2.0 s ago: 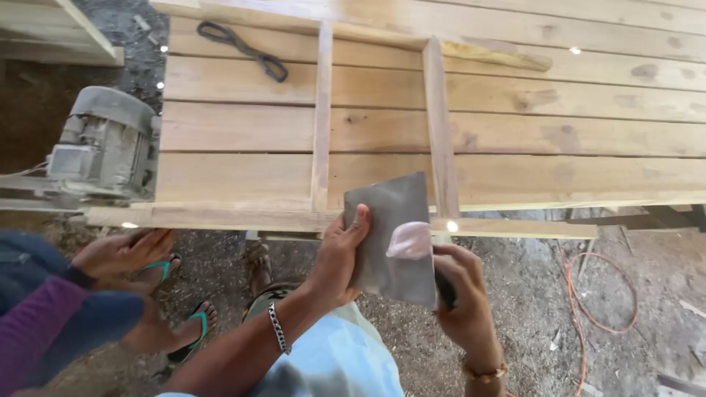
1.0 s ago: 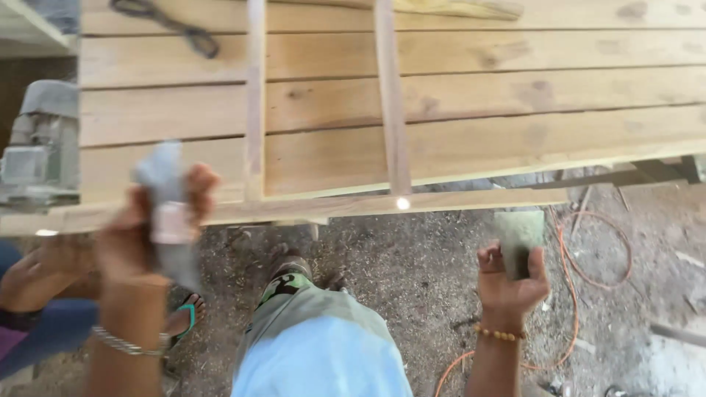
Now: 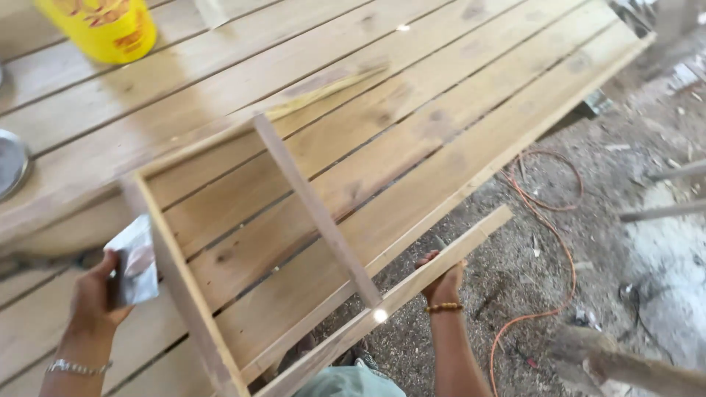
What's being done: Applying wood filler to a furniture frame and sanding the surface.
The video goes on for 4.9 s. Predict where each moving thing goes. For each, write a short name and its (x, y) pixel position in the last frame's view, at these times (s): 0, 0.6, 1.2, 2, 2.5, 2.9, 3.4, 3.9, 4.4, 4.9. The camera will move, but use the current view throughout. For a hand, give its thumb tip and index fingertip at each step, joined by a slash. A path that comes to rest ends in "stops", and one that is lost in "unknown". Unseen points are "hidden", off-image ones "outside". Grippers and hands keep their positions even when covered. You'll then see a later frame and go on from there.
wooden frame with two crossbars: (185, 287) (226, 246) (446, 121) (493, 89) (505, 65) (592, 41) stops
metal plate with pink filler: (132, 262) (194, 245) (425, 79) (504, 42) (565, 55) (643, 104) outside (692, 106) outside outside
black-handled putty scraper: (488, 224) (510, 212) (649, 123) (635, 61) (641, 53) outside outside outside outside outside
left hand: (111, 247)/(130, 241) (184, 230)/(202, 223) (414, 60)/(420, 60) (498, 23)/(495, 27) (562, 51)/(562, 38) (635, 90)/(630, 89) outside (695, 99)/(665, 95) outside/(696, 101) outside
right hand: (465, 260)/(439, 254) (520, 221)/(508, 225) (668, 130)/(646, 129) (648, 64)/(640, 63) (645, 63)/(644, 50) outside outside outside outside outside

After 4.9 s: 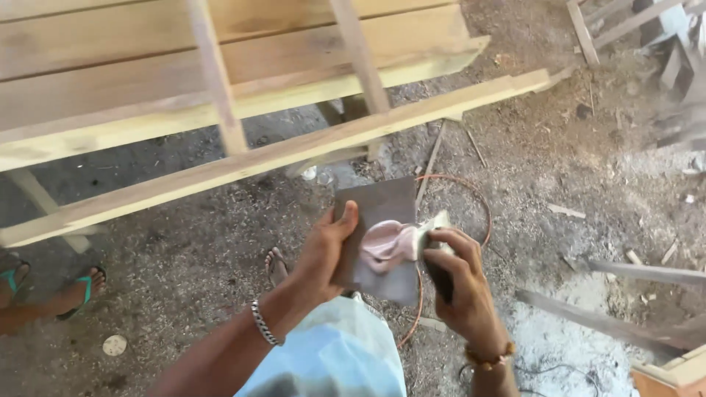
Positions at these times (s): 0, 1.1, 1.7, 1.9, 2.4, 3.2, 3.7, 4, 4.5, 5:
wooden frame with two crossbars: (207, 46) (178, 141) outside (196, 10) (208, 45) (211, 158) (188, 175) (158, 185) (148, 188) (178, 170)
metal plate with pink filler: (378, 240) (311, 211) (304, 198) (306, 201) (306, 198) (259, 187) hidden hidden hidden (245, 201)
black-handled putty scraper: (435, 251) (479, 166) (469, 163) (467, 171) (444, 155) (432, 124) (460, 105) (462, 112) (481, 112) (430, 134)
left hand: (349, 202)/(370, 205) (294, 183)/(281, 147) (274, 169)/(283, 137) (277, 174)/(285, 145) (283, 179)/(296, 180) (247, 178)/(262, 180) (218, 175)/(216, 161) (165, 181)/(172, 168) (138, 175)/(153, 165) (219, 187)/(236, 165)
right hand: (436, 268)/(434, 248) (465, 187)/(491, 168) (475, 178)/(477, 140) (471, 185)/(473, 150) (425, 163)/(441, 151) (419, 141)/(423, 125) (438, 119)/(449, 107) (441, 129)/(452, 113) (466, 117)/(477, 104) (417, 152)/(425, 131)

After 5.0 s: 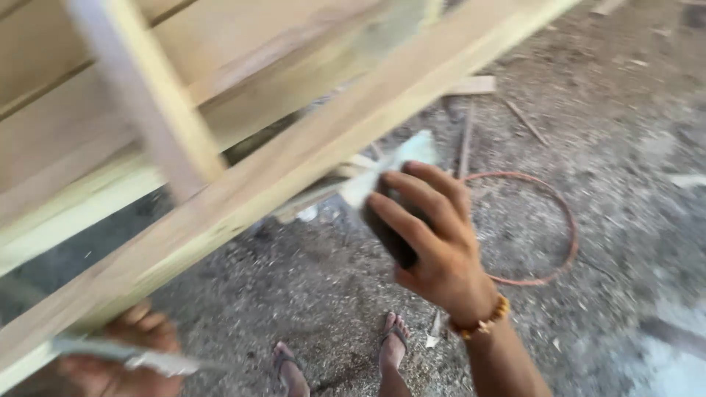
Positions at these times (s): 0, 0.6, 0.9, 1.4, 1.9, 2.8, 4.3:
wooden frame with two crossbars: (50, 320) outside outside outside outside outside outside
metal plate with pink filler: (132, 356) (160, 375) (160, 376) (189, 365) (178, 376) outside outside
black-handled putty scraper: (390, 193) (315, 207) (344, 206) (437, 142) (383, 182) (276, 291) outside
left hand: (68, 362)/(111, 302) (83, 377)/(119, 307) (85, 378)/(123, 351) (122, 361)/(160, 341) (106, 377)/(128, 311) outside/(30, 343) outside
right hand: (378, 228)/(371, 199) (296, 237)/(264, 237) (331, 231)/(308, 220) (444, 178)/(453, 134) (359, 211)/(352, 209) (271, 302)/(237, 309) outside

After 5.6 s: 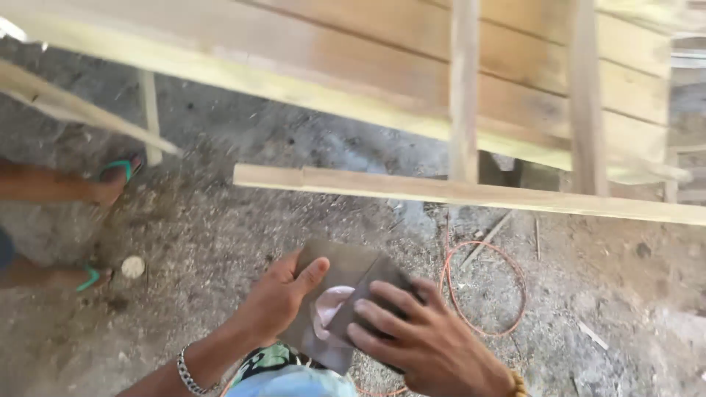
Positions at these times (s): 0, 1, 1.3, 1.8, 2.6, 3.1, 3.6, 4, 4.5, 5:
wooden frame with two crossbars: (464, 72) (520, 94) (531, 79) (502, 81) (495, 53) (514, 67) (557, 42) stops
metal plate with pink filler: (329, 303) (385, 253) (389, 246) (395, 270) (288, 276) (309, 266) (330, 256) (414, 307) (429, 326) (419, 335)
black-handled putty scraper: (375, 307) outside outside outside (683, 211) (701, 238) outside (601, 44) (530, 34) (528, 9)
left hand: (322, 262)/(335, 261) (364, 237)/(385, 244) (368, 230)/(389, 229) (367, 247)/(374, 213) (267, 262)/(282, 240) (242, 241)/(254, 225) (345, 289)/(355, 280) (392, 303)/(407, 298) (407, 325)/(415, 318) (387, 332)/(401, 326)
right hand: (392, 340)/(354, 322) outside outside outside (697, 230)/(698, 205) outside outside (610, 67)/(604, 36) (557, 41)/(530, 43) (561, 22)/(523, 23)

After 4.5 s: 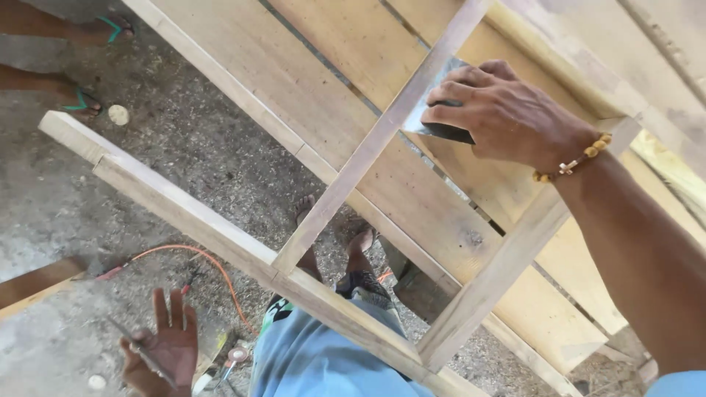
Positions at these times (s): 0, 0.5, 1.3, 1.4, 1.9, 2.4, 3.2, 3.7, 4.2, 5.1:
wooden frame with two crossbars: (383, 135) (383, 135) (383, 135) (383, 135) (383, 135) (383, 135) (373, 199) (554, 135) outside outside
metal plate with pink filler: (143, 353) (157, 350) (210, 312) (218, 307) (322, 363) (99, 289) (83, 216) hidden hidden hidden
black-handled putty scraper: (439, 108) (459, 72) (341, 252) (334, 333) outside outside outside outside outside outside
right hand: (472, 135)/(429, 120) (495, 113)/(443, 88) (361, 302)/(335, 269) (363, 376)/(334, 378) outside outside outside outside outside outside

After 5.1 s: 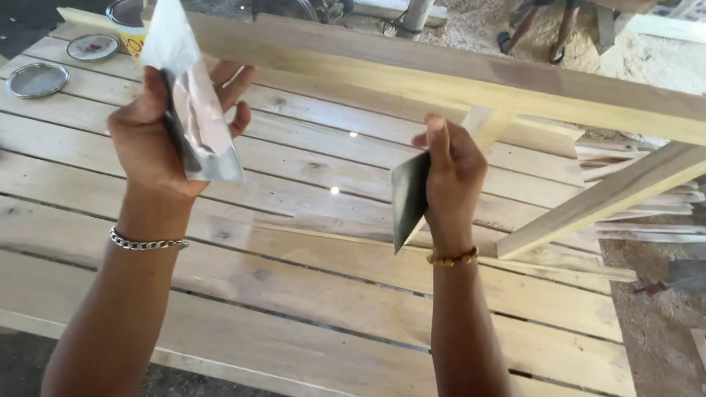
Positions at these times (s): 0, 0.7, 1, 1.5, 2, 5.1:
wooden frame with two crossbars: (477, 138) (468, 184) (508, 162) (632, 317) (602, 376) hidden
metal plate with pink filler: (190, 99) (170, 92) (81, 132) outside outside hidden
black-handled putty scraper: (409, 198) (390, 175) (469, 129) outside outside (640, 275)
left hand: (137, 69)/(191, 45) (117, 56)/(151, 44) (79, 105)/(135, 85) outside outside unknown
right hand: (437, 123)/(429, 123) (426, 110)/(408, 128) (484, 128)/(465, 120) outside outside (625, 208)/(604, 244)

